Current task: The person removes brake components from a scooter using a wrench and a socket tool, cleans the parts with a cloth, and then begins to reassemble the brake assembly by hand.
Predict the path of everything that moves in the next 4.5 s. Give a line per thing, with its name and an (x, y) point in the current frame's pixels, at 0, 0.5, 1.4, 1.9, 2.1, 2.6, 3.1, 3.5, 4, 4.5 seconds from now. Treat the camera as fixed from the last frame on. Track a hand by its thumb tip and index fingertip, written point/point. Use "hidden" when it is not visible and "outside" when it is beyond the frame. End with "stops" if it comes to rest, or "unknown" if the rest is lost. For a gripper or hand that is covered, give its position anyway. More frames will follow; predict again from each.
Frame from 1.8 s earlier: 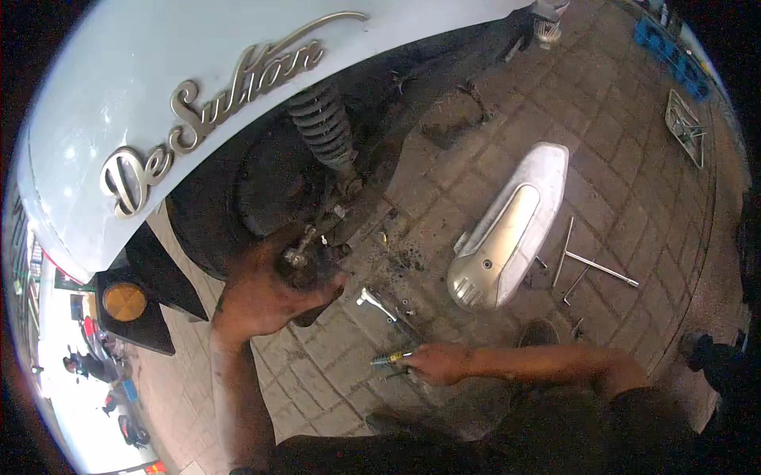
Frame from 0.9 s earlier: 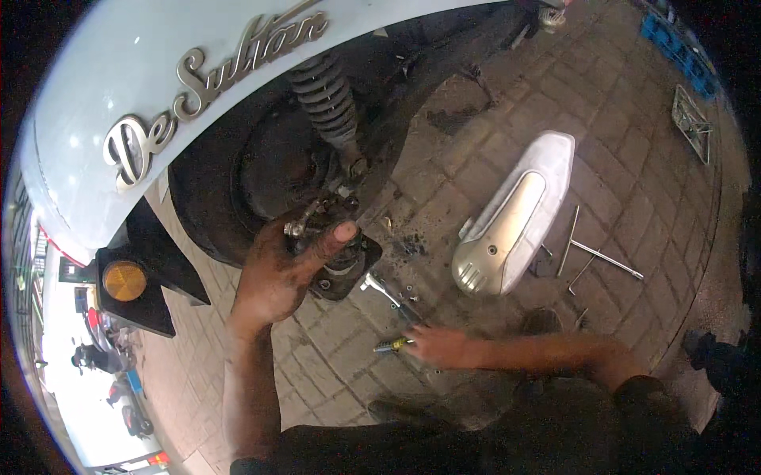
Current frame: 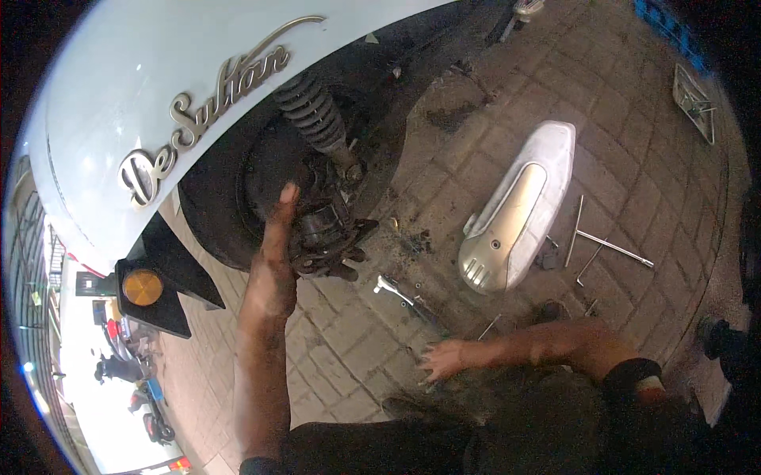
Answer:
black brake caliper: (325, 235) (329, 236) (318, 237) (316, 231) (309, 237) (324, 244) (334, 247) (340, 247) (321, 262) (333, 265)
long screwdriver with yellow-black handle: (466, 348) (476, 374) (448, 316) (434, 242) (419, 268) (418, 284) (418, 293) (421, 301) (450, 338) (480, 374)
left hand: (276, 194)/(318, 190) (298, 188)/(344, 193) (262, 205)/(301, 190) (262, 205)/(299, 189) (253, 210)/(290, 192) (267, 224)/(306, 203) (290, 225)/(326, 210) (294, 225)/(332, 214) (286, 233)/(314, 225) (323, 237)/(324, 220)
right hand: (439, 373)/(427, 383) (443, 385)/(424, 385) (493, 325)/(489, 296) (478, 255)/(482, 231) (458, 292)/(454, 261) (442, 302)/(443, 292) (443, 311)/(438, 305) (443, 315)/(438, 310) (473, 347)/(468, 325) (475, 357)/(469, 355)

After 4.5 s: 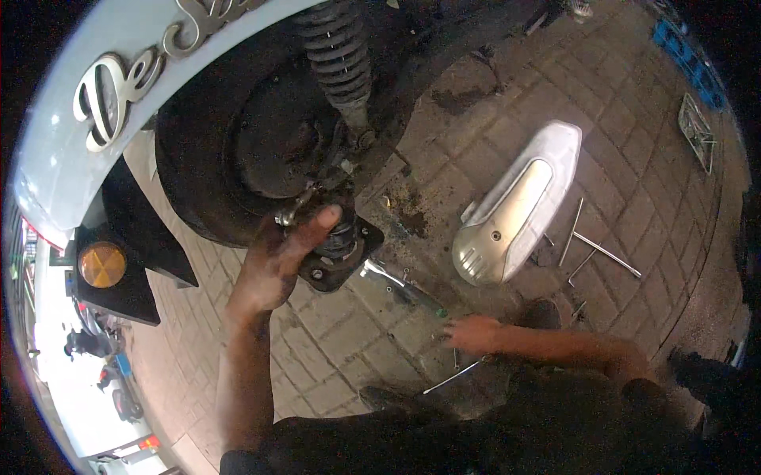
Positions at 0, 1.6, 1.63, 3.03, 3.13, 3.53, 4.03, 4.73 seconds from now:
black brake caliper: (333, 243) (333, 231) (333, 230) (352, 235) (357, 236) (372, 232) stops
small combination wrench: (455, 354) (404, 204) (402, 199) (373, 211) (374, 213) (374, 215) (379, 211) (371, 209)
left hand: (329, 210)/(323, 189) (363, 252)/(315, 188) (361, 251)/(314, 189) (370, 256)/(341, 187) (373, 257)/(344, 189) (378, 250)/(348, 192) stops
right hand: (458, 347)/(451, 345) (425, 215)/(427, 198) (419, 210)/(419, 192) (397, 229)/(394, 204) (400, 230)/(403, 209) (398, 231)/(401, 215) (405, 226)/(415, 213) (399, 224)/(404, 212)

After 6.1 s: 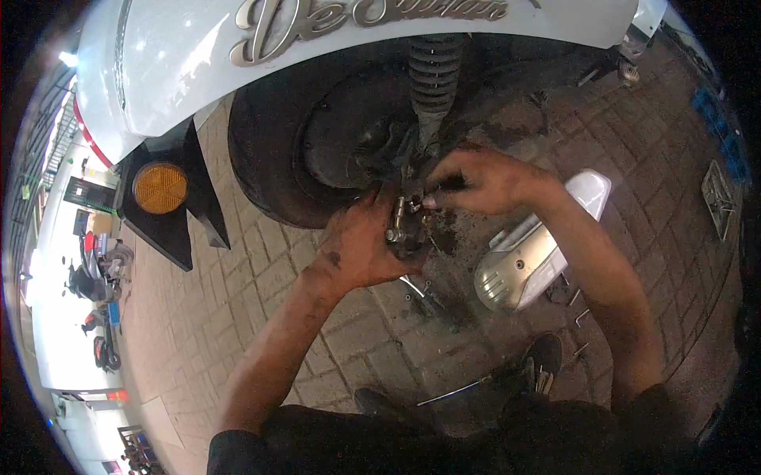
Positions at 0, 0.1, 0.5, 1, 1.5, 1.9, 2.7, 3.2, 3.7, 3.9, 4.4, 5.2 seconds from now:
black brake caliper: (407, 228) (406, 228) (414, 228) (408, 229) (403, 233) (391, 239) (366, 190) (386, 198) (386, 193) (383, 193) (381, 201) (355, 193)
long screwdriver with yellow-black handle: (471, 385) (471, 385) (471, 385) (471, 385) (471, 385) (471, 385) (471, 385) (471, 385) (471, 385) (471, 385) (471, 385) (439, 392)
small combination wrench: (433, 194) (432, 196) (438, 194) (435, 199) (548, 241) (549, 323) (549, 323) (549, 323) (549, 323) (549, 323) (549, 323) hidden
T-handle socket wrench: (613, 297) (613, 297) (613, 297) (613, 297) (613, 297) (608, 287) (607, 260) (448, 201) (349, 214) (355, 221) (272, 203) (458, 175)
left hand: (419, 252)/(401, 178) (419, 252)/(400, 180) (425, 250)/(402, 175) (418, 253)/(401, 186) (425, 257)/(408, 212) (383, 245)/(375, 200) (315, 147)/(374, 136) (323, 157)/(391, 154) (338, 159)/(389, 152) (333, 155)/(392, 147) (318, 168)/(383, 154) (483, 387)/(488, 370)
right hand: (434, 209)/(438, 186) (432, 208)/(438, 187) (437, 201)/(447, 192) (433, 210)/(440, 185) (543, 253)/(548, 237) (593, 314)/(604, 297) (600, 282)/(616, 253) (529, 202)/(506, 179) (468, 191)/(459, 184) (465, 186)/(450, 184) (419, 189)/(419, 180) (389, 205)/(387, 186)

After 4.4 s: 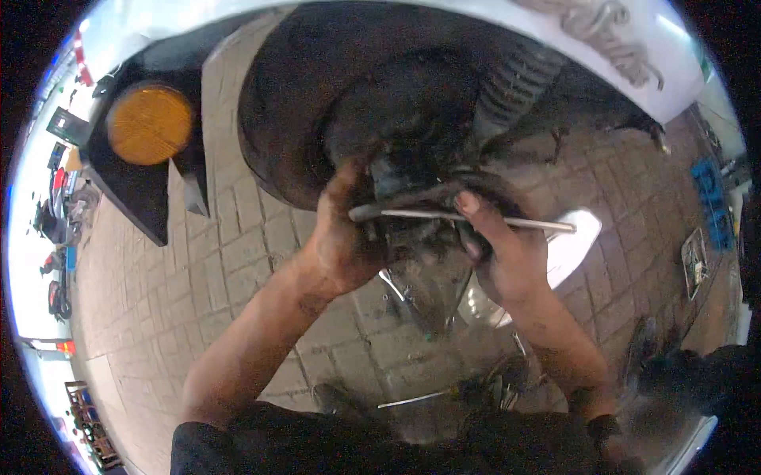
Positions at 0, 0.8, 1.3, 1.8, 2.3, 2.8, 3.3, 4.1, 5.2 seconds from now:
black brake caliper: (410, 202) (393, 188) (380, 180) (348, 135) (356, 134) (381, 121) (385, 125) (379, 126) (402, 211)
long screwdriver with yellow-black handle: (434, 395) (403, 396) (299, 367) (240, 282) (268, 254) (312, 241) (320, 240) (344, 251) (351, 318)
T-handle socket wrench: (478, 237) (536, 215) (530, 208) (505, 147) (511, 158) (552, 157) (564, 163) (490, 211) (434, 263)
left hand: (349, 147)/(420, 149) (445, 395)/(452, 378) (285, 381)/(289, 359) (230, 352)/(236, 339) (259, 317)/(255, 303) (297, 163)/(301, 157) (312, 157)/(295, 127) (298, 144)/(336, 165) (440, 243)/(405, 232)
right hand: (458, 199)/(454, 188) (427, 210)/(425, 188) (419, 209)/(420, 191) (399, 134)/(402, 125) (399, 143)/(399, 128) (432, 128)/(423, 125) (473, 121)/(456, 115) (461, 161)/(421, 155) (459, 197)/(409, 195)

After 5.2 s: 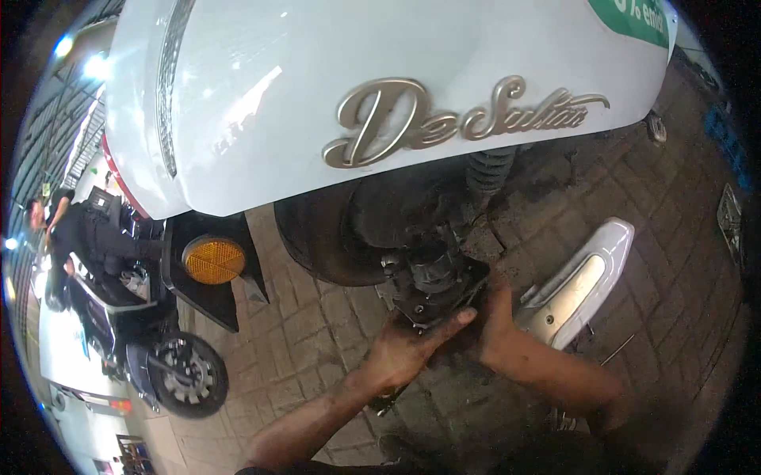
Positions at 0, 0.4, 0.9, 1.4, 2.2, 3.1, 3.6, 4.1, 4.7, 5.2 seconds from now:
black brake caliper: (434, 283) (430, 273) (440, 269) (405, 254) (390, 260) (406, 256) (437, 249) (443, 265) (403, 252) (379, 248)
long screwdriver with yellow-black handle: (398, 382) (400, 383) (430, 371) (433, 347) (446, 348) (454, 341) (467, 349) (431, 364) (426, 369) (476, 331)
T-handle socket wrench: (458, 332) (470, 318) (473, 314) (477, 285) (476, 283) (487, 273) (494, 270) (479, 308) (478, 290) (451, 275)
left hand: (465, 311)/(441, 297) (468, 324)/(458, 306) (451, 325)/(470, 287) (446, 268)/(478, 294) (444, 270)/(483, 303) (449, 264)/(488, 296) (471, 277)/(491, 275) (462, 300)/(480, 301) (434, 284)/(478, 290) (415, 290)/(426, 277)
right hand: (482, 258)/(438, 266) (496, 352)/(509, 305) (428, 398)/(477, 292) (431, 409)/(428, 383) (483, 353)/(456, 378) (482, 368)/(458, 356) (454, 378)/(486, 323) (501, 324)/(530, 257) (474, 374)/(472, 343) (486, 324)/(482, 306)

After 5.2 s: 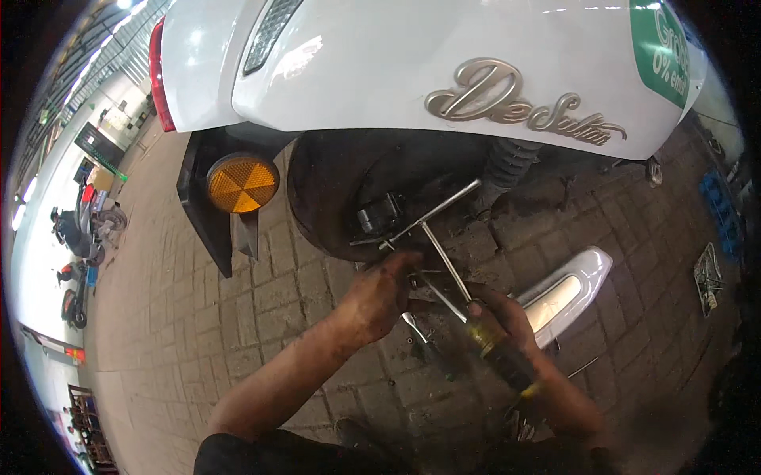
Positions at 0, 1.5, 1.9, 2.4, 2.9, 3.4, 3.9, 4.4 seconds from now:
black brake caliper: (380, 221) (423, 270) (422, 268) (423, 267) (425, 269) (418, 263) (407, 261) (401, 256)
long screwdriver with yellow-black handle: (461, 317) (353, 286) stops
T-handle socket wrench: (445, 259) (509, 289) (573, 292) (534, 295) (515, 292) (516, 286) (484, 297) (491, 282)
left hand: (409, 266)/(419, 259) (416, 265)/(410, 261) (403, 264)/(398, 232) (400, 268)/(401, 238) (421, 255)/(414, 241) (435, 284)/(409, 238) (421, 272)/(399, 231) (400, 241)/(393, 222)
right hand: (472, 311)/(468, 295) (521, 329)/(513, 311) (539, 328)/(537, 300) (520, 331)/(514, 304) (533, 329)/(526, 306) (525, 321)/(514, 310) (492, 296)/(484, 287) (492, 257)/(487, 261)

